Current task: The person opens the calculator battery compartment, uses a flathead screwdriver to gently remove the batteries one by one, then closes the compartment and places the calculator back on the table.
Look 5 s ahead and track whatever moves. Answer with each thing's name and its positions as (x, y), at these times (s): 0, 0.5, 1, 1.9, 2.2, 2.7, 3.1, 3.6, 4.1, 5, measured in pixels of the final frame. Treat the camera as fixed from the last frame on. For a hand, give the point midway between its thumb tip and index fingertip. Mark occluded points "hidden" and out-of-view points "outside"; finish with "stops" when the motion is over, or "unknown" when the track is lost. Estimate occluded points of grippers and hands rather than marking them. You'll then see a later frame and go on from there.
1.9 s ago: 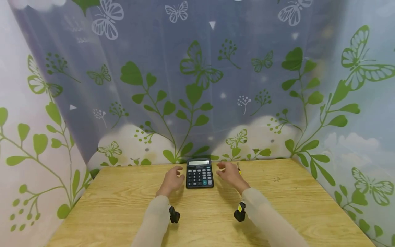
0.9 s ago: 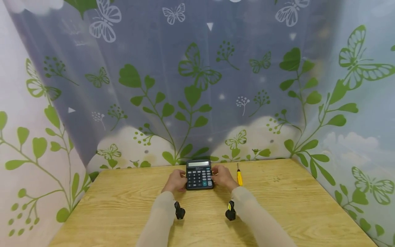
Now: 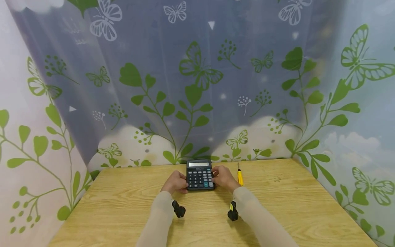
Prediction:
black desktop calculator: (200, 175) (199, 176) (200, 175) (203, 173) (203, 173) (201, 173) (200, 173) (199, 173) (201, 170) (207, 171)
left hand: (188, 179) (187, 176) (191, 174) (195, 167) (197, 170) (194, 166) (192, 167) (193, 166) (195, 167) (202, 174)
right hand: (210, 173) (209, 176) (210, 177) (209, 178) (209, 179) (209, 177) (211, 170) (210, 161) stops

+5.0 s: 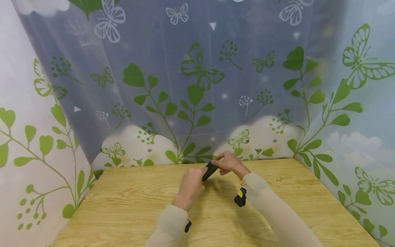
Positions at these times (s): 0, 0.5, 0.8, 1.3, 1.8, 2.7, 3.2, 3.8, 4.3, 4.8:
black desktop calculator: (209, 171) (211, 171) (211, 175) (211, 179) (213, 183) (212, 190) (214, 191) (215, 195) (214, 197) (213, 198)
left hand: (204, 173) (209, 178) (212, 181) (215, 182) (213, 185) (203, 190) (201, 188) (201, 186) (200, 183) (198, 183)
right hand: (212, 159) (213, 163) (213, 165) (214, 168) (215, 169) (217, 171) (218, 172) (219, 175) stops

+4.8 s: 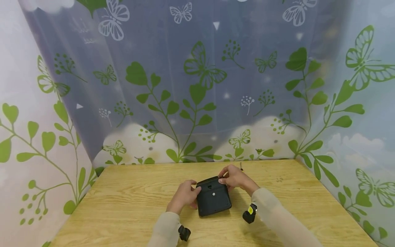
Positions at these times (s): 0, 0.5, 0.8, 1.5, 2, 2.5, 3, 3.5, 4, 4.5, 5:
black desktop calculator: (214, 197) (211, 198) (211, 199) (211, 201) (211, 202) (210, 203) (210, 203) stops
left hand: (199, 182) (196, 182) (196, 183) (196, 184) (197, 185) (197, 186) (196, 186) stops
right hand: (218, 176) (216, 177) (216, 179) (216, 182) (216, 184) (216, 184) (216, 185) (215, 185) stops

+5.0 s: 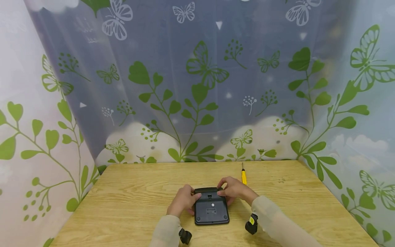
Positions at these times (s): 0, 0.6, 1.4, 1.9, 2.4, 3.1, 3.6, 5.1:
right hand: (217, 188) (217, 189) (217, 189) (217, 189) (217, 188) (219, 182) (220, 180) (208, 190)

